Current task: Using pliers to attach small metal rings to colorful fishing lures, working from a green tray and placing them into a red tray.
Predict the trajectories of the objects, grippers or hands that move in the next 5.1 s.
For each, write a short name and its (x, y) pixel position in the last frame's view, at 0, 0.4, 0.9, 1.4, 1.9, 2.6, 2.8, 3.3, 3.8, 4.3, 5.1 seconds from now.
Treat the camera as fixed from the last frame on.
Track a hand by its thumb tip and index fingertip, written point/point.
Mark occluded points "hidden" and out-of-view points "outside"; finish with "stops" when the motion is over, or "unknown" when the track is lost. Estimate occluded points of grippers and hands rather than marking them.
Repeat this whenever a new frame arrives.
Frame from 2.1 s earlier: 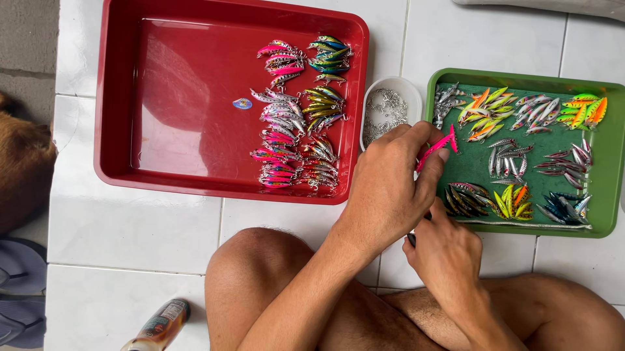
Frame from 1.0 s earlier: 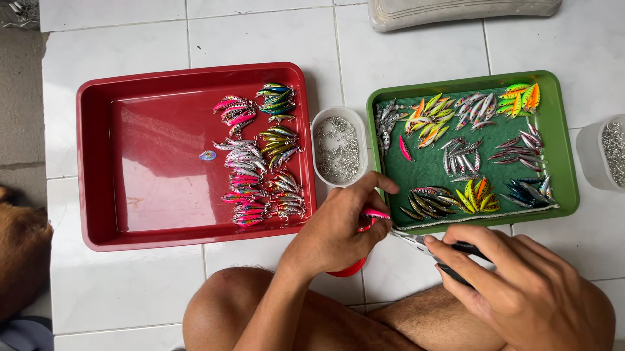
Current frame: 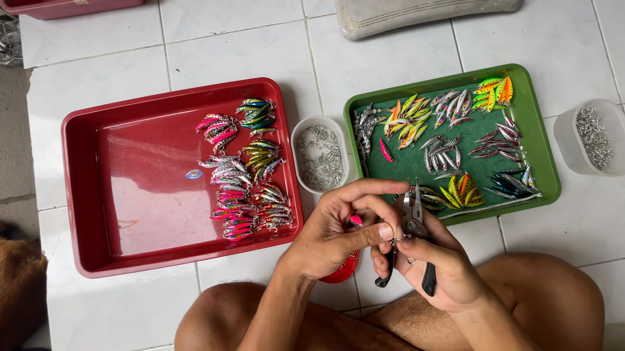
black-handled metal pliers: (412, 228) (443, 227) (443, 226) (423, 259) (394, 234) (401, 253) (401, 254) (390, 241) (388, 241) (396, 215) (384, 212)
pink fishing lure: (355, 220) (353, 213) (355, 212) (355, 216) (344, 205) (348, 207) (349, 209) (351, 207) (351, 209) (347, 193) (363, 197)
small metal ring: (395, 241) (391, 229) (397, 226) (399, 225) (381, 209) (385, 210) (387, 212) (388, 212) (387, 211) (392, 190) (376, 192)
left hand: (393, 235)/(409, 194) (390, 234)/(395, 186) (400, 230)/(398, 191) (398, 231)/(402, 224) (377, 213)/(382, 209) (384, 214)/(388, 212) (385, 218)/(391, 214) (385, 215)/(391, 215) (384, 214)/(389, 215) (360, 197)/(358, 176) (370, 203)/(369, 206)
right hand: (402, 247)/(393, 233) (403, 240)/(426, 223) (407, 234)/(427, 225) (407, 247)/(411, 241) (401, 246)/(377, 251) (407, 242)/(388, 273) (407, 245)/(388, 276) (400, 245)/(369, 266) (398, 244)/(367, 264) (399, 223)/(381, 238) (388, 226)/(381, 242)

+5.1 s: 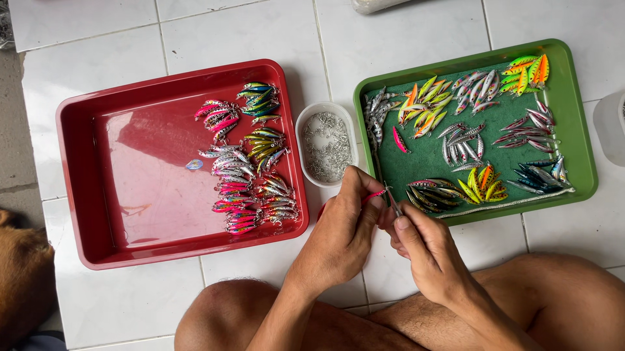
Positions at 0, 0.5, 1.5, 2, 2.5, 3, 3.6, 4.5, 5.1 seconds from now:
black-handled metal pliers: (396, 209) (396, 208) (390, 207) (409, 242) (388, 208) (395, 236) (388, 211) (391, 230) (393, 243)
pink fishing lure: (373, 195) (372, 194) hidden hidden hidden hidden (372, 198) (339, 181) hidden
left hand: (381, 202)/(380, 205) (378, 202)/(379, 205) (375, 206)/(372, 206) (376, 206)/(374, 210) (377, 205)/(372, 211) (374, 205)/(372, 211) (371, 207)/(374, 205) (339, 197)/(341, 173) (353, 226)/(358, 193)
right hand: (400, 225)/(392, 241) (399, 224)/(390, 242) (396, 226)/(391, 236) (407, 223)/(395, 259) (396, 228)/(393, 225) (399, 226)/(390, 256) (397, 224)/(391, 249) (370, 246)/(374, 238) (378, 263)/(377, 257)

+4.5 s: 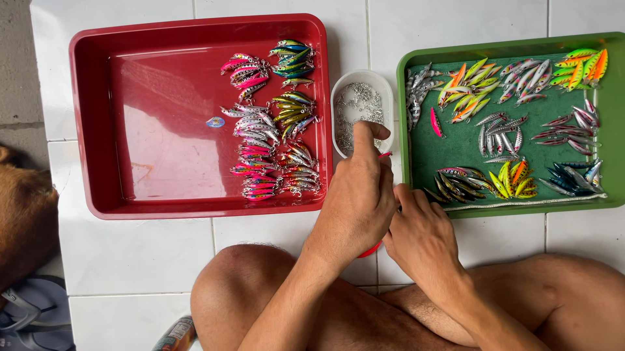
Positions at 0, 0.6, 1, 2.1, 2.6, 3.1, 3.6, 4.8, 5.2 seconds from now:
black-handled metal pliers: (423, 215) (422, 228) (401, 239) (473, 259) (469, 223) (481, 221) (452, 235) (453, 237) (448, 231)
pink fishing lure: (385, 155) hidden hidden (407, 203) (414, 198) (424, 192) (412, 180) stops
small metal ring: hidden hidden hidden (425, 241) (432, 237) (443, 227) (452, 196) (456, 186) (454, 185)
left hand: (383, 172)/(388, 147) (388, 205)/(398, 172) (375, 192)/(388, 170) (433, 236)/(451, 196) (445, 233)/(457, 179) (455, 233)/(468, 176) (450, 205)/(429, 136) (450, 198)/(419, 145) (449, 192)/(416, 149)
right hand: (391, 229)/(396, 221) (404, 246)/(403, 240) (385, 243)/(389, 237) (461, 294)/(443, 260) (425, 250)/(451, 238) (440, 244)/(461, 231) (458, 252)/(426, 252) (474, 235)/(428, 254) (468, 227)/(422, 244)

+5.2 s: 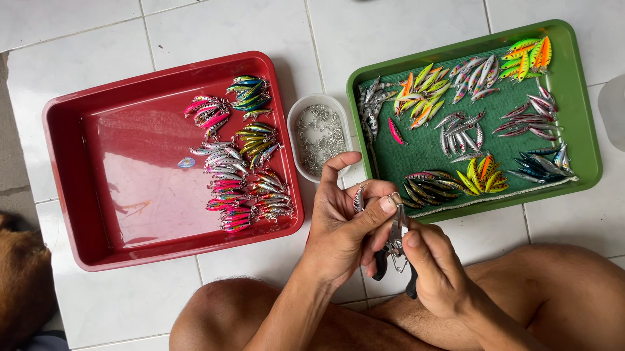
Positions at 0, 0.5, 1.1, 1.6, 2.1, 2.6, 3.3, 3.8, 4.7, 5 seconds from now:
black-handled metal pliers: (396, 244) (396, 241) (415, 212) (404, 211) (406, 225) (391, 237) (395, 236) (400, 234) (394, 241) (394, 241)
pink fishing lure: (359, 199) (359, 198) (339, 178) (353, 178) (366, 172) (374, 168) (390, 176) (348, 160) (386, 170) (388, 173)
small metal ring: (396, 198) (396, 196) (403, 172) (394, 171) (381, 191) (378, 196) (379, 198) (379, 199) hidden hidden
left hand: (392, 206)/(361, 166) (391, 205)/(360, 165) (357, 202)/(333, 172) (355, 192)/(355, 194) (371, 190)/(375, 188) (375, 186)/(379, 175) (384, 189)/(395, 177) (353, 177)/(359, 171) (375, 189)/(389, 178) (377, 190)/(391, 177)
right hand: (409, 240)/(377, 259) (410, 237)/(379, 258) (416, 197)/(396, 219) (406, 194)/(386, 220) (401, 210)/(396, 228) (387, 219)/(376, 248) (392, 219)/(383, 248) (396, 220)/(390, 249) (386, 224)/(380, 254) (386, 222)/(381, 252)

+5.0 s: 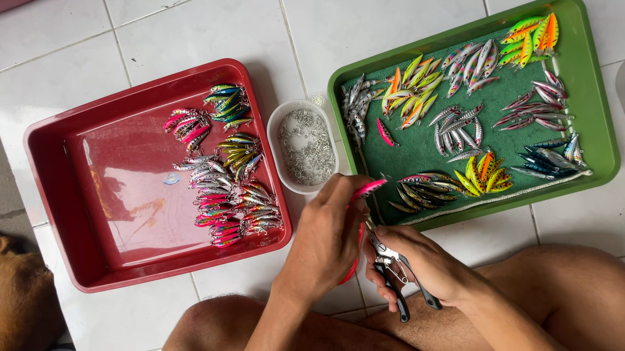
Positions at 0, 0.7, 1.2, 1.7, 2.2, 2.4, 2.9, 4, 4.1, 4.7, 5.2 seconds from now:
black-handled metal pliers: (385, 253) (387, 249) (391, 247) (387, 255) (404, 263) (409, 263) (411, 257) (395, 231) (395, 231) (394, 232) (389, 211)
pink fishing lure: (370, 187) (373, 188) (359, 180) (365, 206) (366, 207) (362, 200) (346, 184) (372, 193) stops
small metal ring: hidden hidden (369, 206) (370, 217) (371, 229) (373, 229) (379, 208) hidden hidden hidden hidden
left hand: (359, 206)/(374, 191) (360, 207)/(376, 191) (350, 198)/(361, 186) (360, 217)/(368, 214) (373, 225)/(371, 216) (377, 225)/(366, 197) (363, 205)/(349, 172) (379, 217)/(375, 201) (379, 216)/(374, 200) stops
right hand: (376, 234)/(372, 266) (379, 230)/(374, 262) (383, 228)/(377, 260) (378, 237)/(374, 268) (391, 250)/(391, 287) (398, 248)/(400, 288) (411, 239)/(408, 281) (398, 226)/(394, 263) (398, 226)/(390, 259) (395, 225)/(385, 256) (394, 229)/(388, 236)

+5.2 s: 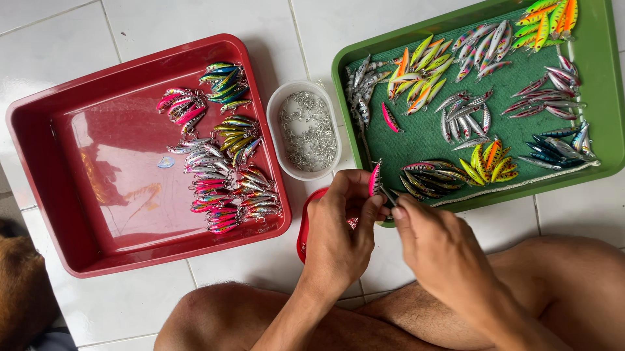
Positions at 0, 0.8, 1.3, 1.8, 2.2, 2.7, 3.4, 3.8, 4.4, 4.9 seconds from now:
black-handled metal pliers: (393, 199) (381, 203) (410, 241) (379, 210) (373, 209) (390, 203) (413, 195) (464, 125) (400, 159) (419, 149)
pink fishing lure: (375, 179) (369, 181) (371, 185) (365, 189) (364, 191) (280, 160) (172, 99) (184, 108) hidden hidden
pink fishing lure: (390, 118) (390, 118) (390, 118) (390, 118) (390, 118) (390, 118) (390, 118) (390, 118) (345, 148) (326, 230)
left hand: (379, 201)/(379, 192) (365, 207)/(374, 194) (373, 206)/(369, 200) (367, 210)/(366, 204) (367, 211)/(366, 206) (269, 182)/(277, 172) (173, 116)/(178, 95) (205, 137)/(209, 120) (349, 176)/(342, 165) (308, 163)/(314, 155)
right hand: (397, 217)/(390, 224) (389, 220)/(387, 239) (398, 220)/(394, 263) (384, 230)/(391, 236) (381, 228)/(385, 241) (380, 214)/(369, 234) (421, 177)/(394, 199) (423, 155)/(435, 117) (369, 174)/(377, 164) (393, 165)/(392, 157)

